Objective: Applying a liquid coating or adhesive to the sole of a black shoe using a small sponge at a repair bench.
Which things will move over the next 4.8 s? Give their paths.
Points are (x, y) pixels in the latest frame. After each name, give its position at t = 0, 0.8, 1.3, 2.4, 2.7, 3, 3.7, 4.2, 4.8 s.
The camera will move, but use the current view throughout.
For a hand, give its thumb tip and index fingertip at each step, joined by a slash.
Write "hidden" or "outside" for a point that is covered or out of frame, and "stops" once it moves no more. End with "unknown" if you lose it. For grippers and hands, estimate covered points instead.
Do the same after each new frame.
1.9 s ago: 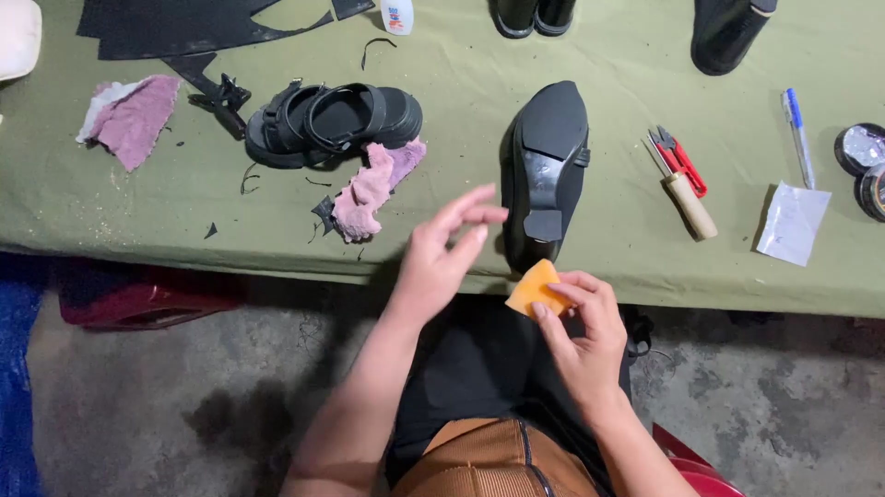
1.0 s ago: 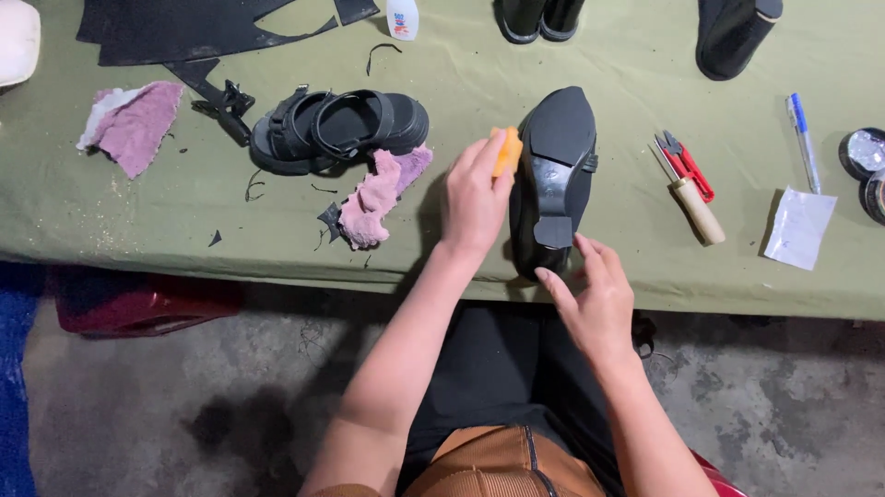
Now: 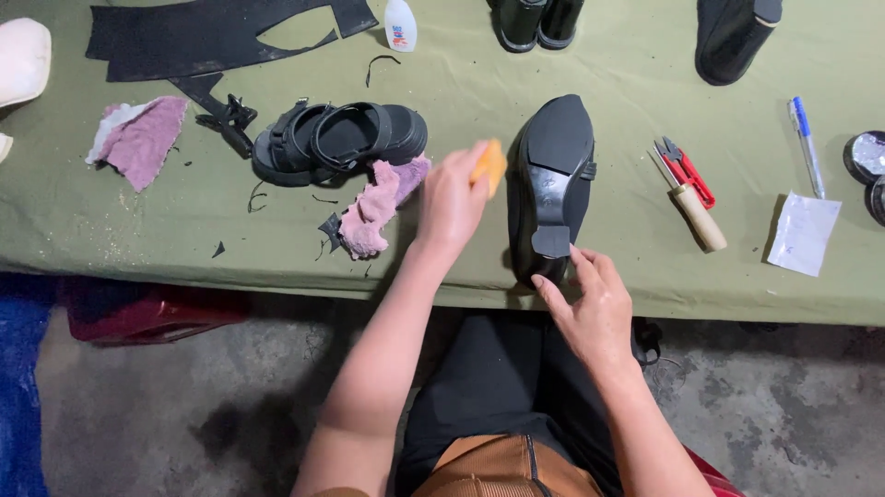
small orange sponge: (489, 166) (503, 280) (498, 239) (586, 331) (644, 310) (692, 211) (536, 98) (592, 149) (566, 179)
left hand: (484, 179)/(485, 145) (493, 285)/(512, 267) (498, 254)/(496, 218) (578, 351)/(589, 328) (576, 338)/(580, 304) (526, 192)/(550, 167) (541, 170)/(559, 156) (542, 169)/(562, 161) (519, 159)/(560, 160)
right hand: (537, 278)/(570, 248) (537, 280)/(569, 249) (539, 282)/(571, 249) (586, 346)/(578, 299) (655, 320)/(658, 270) (695, 223)/(703, 170) (546, 104)/(541, 94) (602, 156)/(602, 145) (575, 192)/(567, 173)

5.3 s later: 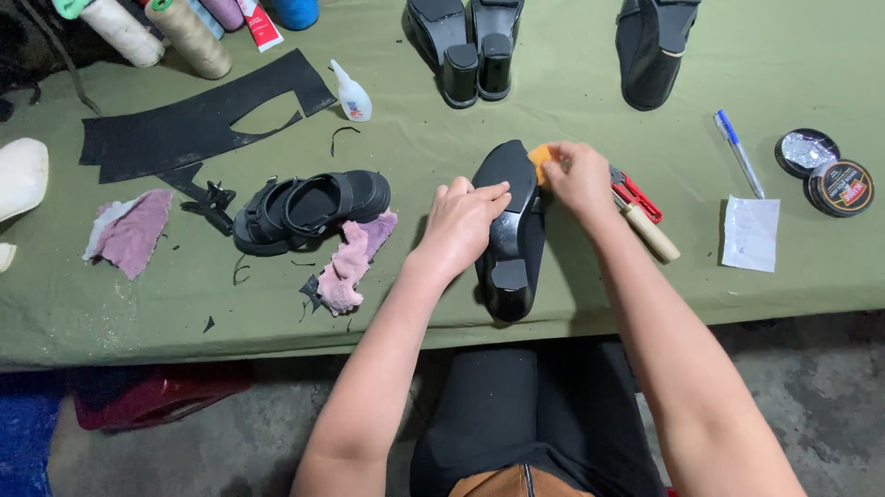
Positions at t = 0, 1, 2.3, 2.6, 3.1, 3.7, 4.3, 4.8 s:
small orange sponge: (542, 163) (539, 251) (551, 227) (574, 251) (573, 261) (551, 256) (544, 278) (538, 244)
left hand: (484, 210)/(513, 196) (480, 211)/(513, 197) (462, 200)/(514, 195) (469, 186)/(504, 166) (480, 281)/(466, 249) (522, 336)/(512, 316) (517, 323)/(516, 297) (522, 313)/(518, 283)
right hand: (545, 165)/(547, 152) (547, 265)/(541, 251) (561, 239)/(554, 225) (579, 255)/(584, 237) (581, 254)/(580, 245) (562, 249)/(560, 241) (551, 274)/(550, 261) (538, 258)/(544, 237)

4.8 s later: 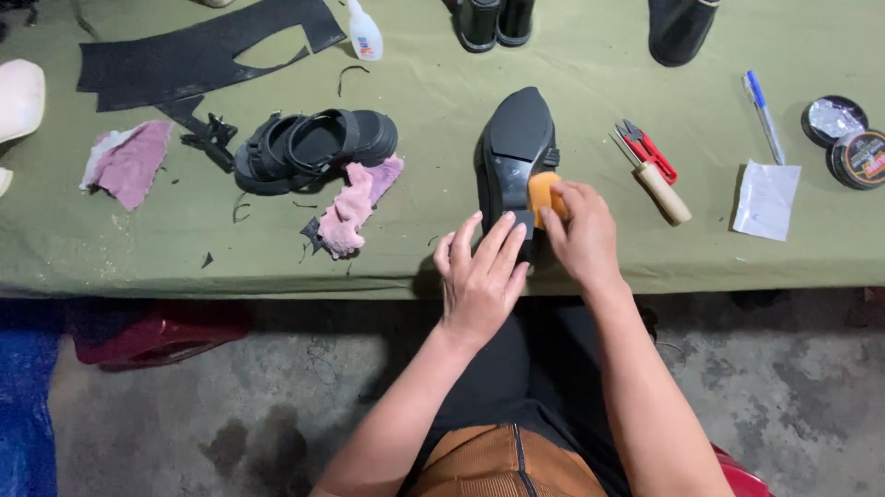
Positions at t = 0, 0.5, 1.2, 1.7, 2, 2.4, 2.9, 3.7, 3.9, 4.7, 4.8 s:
small orange sponge: (546, 196) (550, 243) (553, 272) (559, 266) (606, 242) (535, 157) (516, 184) (581, 116) (558, 110) (585, 208) (587, 206)
left hand: (526, 258)/(524, 226) (516, 253)/(521, 224) (519, 240)/(521, 226) (519, 242)/(521, 226) (517, 253)/(508, 220) (533, 260)/(517, 225) (524, 253)/(516, 222) stops
right hand: (545, 210)/(553, 189) (556, 257)/(557, 235) (568, 289)/(558, 275) (573, 286)/(563, 270) (616, 254)/(616, 235) (556, 169)/(539, 153) (535, 198)/(523, 193) (589, 127)/(587, 109) (569, 119)/(565, 100) (600, 213)/(591, 195) (603, 210)/(588, 187)

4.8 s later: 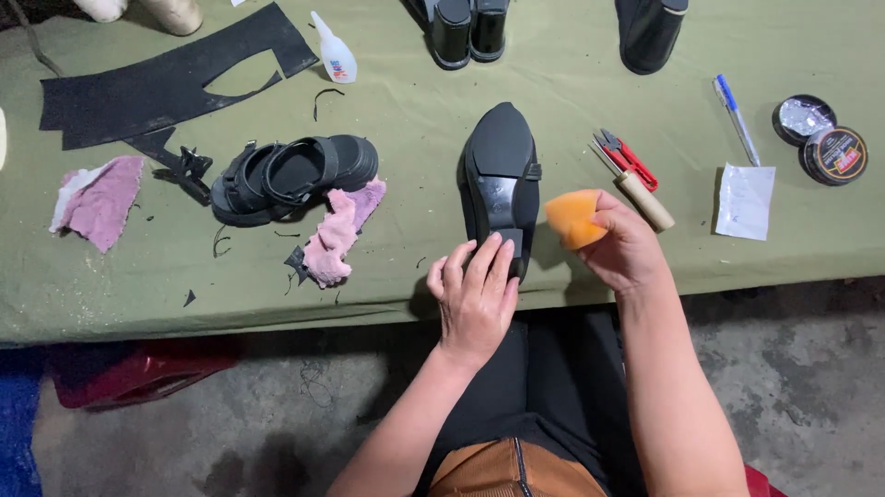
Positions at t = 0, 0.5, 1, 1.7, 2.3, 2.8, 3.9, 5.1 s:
small orange sponge: (574, 218) (533, 213) (547, 221) (505, 285) (541, 283) (526, 136) (495, 126) (602, 182)
left hand: (515, 275)/(511, 245) (511, 274)/(510, 245) (481, 264)/(492, 229) (471, 271)/(491, 223) (470, 272)/(490, 225) (482, 273)/(507, 250) (483, 275)/(503, 254) (510, 167)/(508, 146)
right hand: (591, 222)/(574, 199) (544, 220)/(540, 198) (561, 226)/(551, 209) (515, 300)/(508, 284) (552, 300)/(548, 286) (538, 147)/(529, 132) (505, 139)/(502, 124) (605, 184)/(614, 164)

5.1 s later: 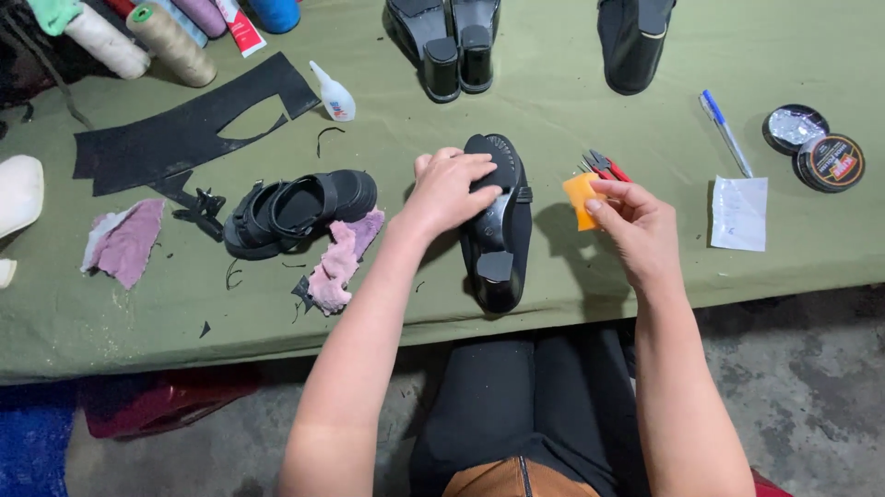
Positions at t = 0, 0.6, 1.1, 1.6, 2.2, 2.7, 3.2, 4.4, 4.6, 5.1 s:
small orange sponge: (582, 199) (591, 202) (584, 205) (572, 208) (570, 207) (558, 203) (544, 204) (538, 142) (519, 138) (519, 214)
black rubber half-sole piece: (489, 168) (491, 120) (494, 160) stops
left hand: (495, 189)/(493, 168) (477, 122)/(492, 111) (487, 193)/(499, 185) (498, 206)/(501, 190) (487, 185)/(503, 168) (468, 172)/(479, 141) (449, 171)/(465, 148) (482, 194)/(487, 176) stops
right hand: (584, 201)/(593, 181) (593, 204)/(600, 183) (586, 209)/(593, 189) (577, 210)/(582, 190) (571, 209)/(578, 189) (562, 206)/(567, 187) (547, 207)/(553, 188) (544, 146)/(547, 128) (529, 140)/(529, 127) (533, 214)/(525, 206)

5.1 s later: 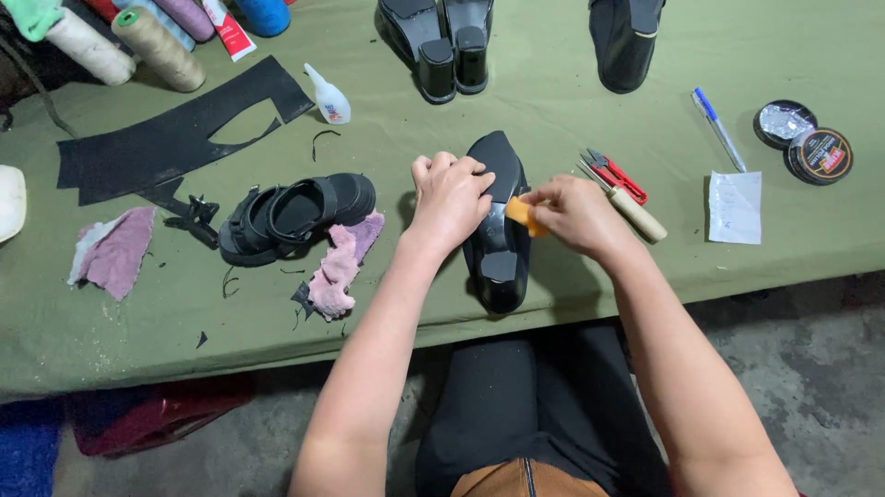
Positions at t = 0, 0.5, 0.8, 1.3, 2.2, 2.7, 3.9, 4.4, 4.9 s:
small orange sponge: (523, 213) (531, 231) (538, 156) (522, 243) (480, 221) (515, 222) (539, 203) (550, 273) (564, 268)
left hand: (485, 197)/(490, 182) (483, 198)/(490, 183) (480, 198)/(489, 186) (479, 198)/(487, 186) (450, 190)/(481, 206) (469, 171)/(482, 186) (466, 179)/(485, 191) (459, 183)/(489, 179) (451, 193)/(467, 168)
right hand: (537, 212)/(528, 205) (548, 238)/(540, 224) (548, 161)/(547, 144) (532, 246)/(530, 233) (489, 223)/(481, 219) (530, 222)/(517, 222) (548, 210)/(547, 195) (572, 279)/(558, 265) (576, 274)/(572, 253)

